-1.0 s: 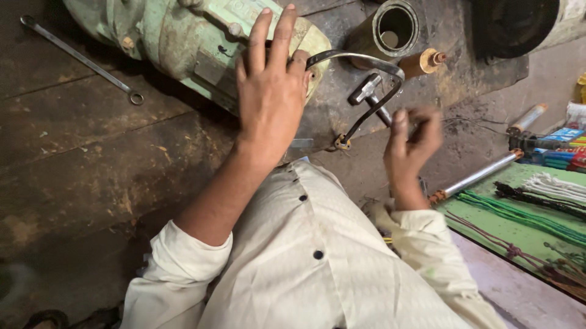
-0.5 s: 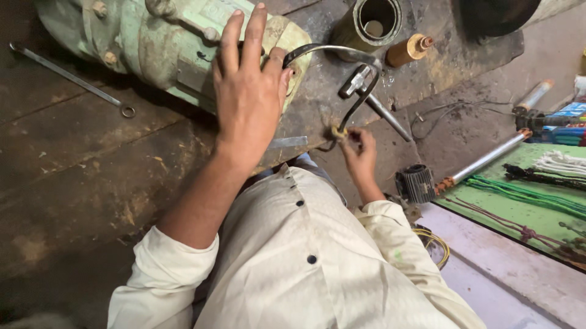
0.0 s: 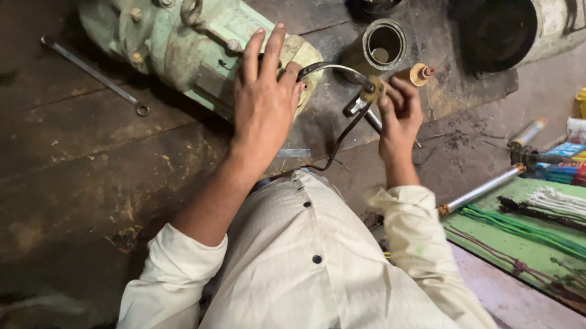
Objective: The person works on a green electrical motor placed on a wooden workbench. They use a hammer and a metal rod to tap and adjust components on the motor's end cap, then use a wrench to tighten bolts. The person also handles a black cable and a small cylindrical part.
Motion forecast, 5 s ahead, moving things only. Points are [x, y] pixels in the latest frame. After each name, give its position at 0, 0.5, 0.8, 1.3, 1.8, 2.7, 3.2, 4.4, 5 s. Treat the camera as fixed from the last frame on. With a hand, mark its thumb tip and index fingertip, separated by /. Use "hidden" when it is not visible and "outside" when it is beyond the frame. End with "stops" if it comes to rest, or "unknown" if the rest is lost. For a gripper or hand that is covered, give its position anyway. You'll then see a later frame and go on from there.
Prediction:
small metal cable flange: [373, 89] [354, 57] [335, 59] [314, 60] [296, 69] [287, 75] [289, 71] stops
black cable: [359, 115] [343, 120] [341, 123] [336, 129] [335, 136] [331, 140] [335, 133] [324, 129] [328, 122]
left hand: [301, 88]/[294, 69] [298, 83]/[288, 66] [296, 83]/[287, 65] [296, 83]/[285, 67] [293, 90]/[282, 64] [281, 93]/[275, 74] [285, 84]/[279, 66] [286, 82]/[281, 66] [289, 77]/[287, 56]
right hand: [379, 99]/[394, 80] [356, 77]/[366, 43] [335, 77]/[337, 40] [313, 83]/[315, 39] [302, 90]/[299, 58] [290, 80]/[291, 64] [298, 92]/[292, 59] [299, 89]/[294, 63] [298, 82]/[297, 60]

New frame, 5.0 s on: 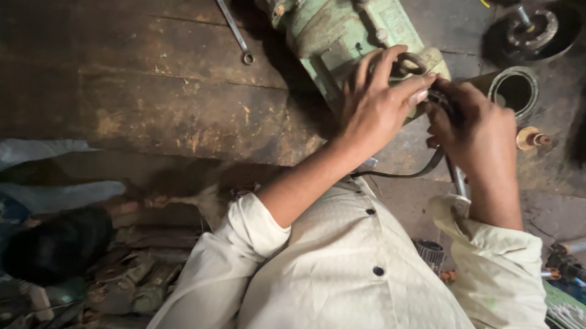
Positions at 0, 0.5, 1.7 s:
small metal cable flange: [432, 90] [431, 97] [446, 92]
black cable: [436, 157] [436, 170] [440, 180]
left hand: [421, 98]/[433, 78] [189, 74]/[189, 69] [417, 109]/[427, 101]
right hand: [431, 108]/[441, 87] [433, 108]/[448, 90] [437, 125]/[452, 100]

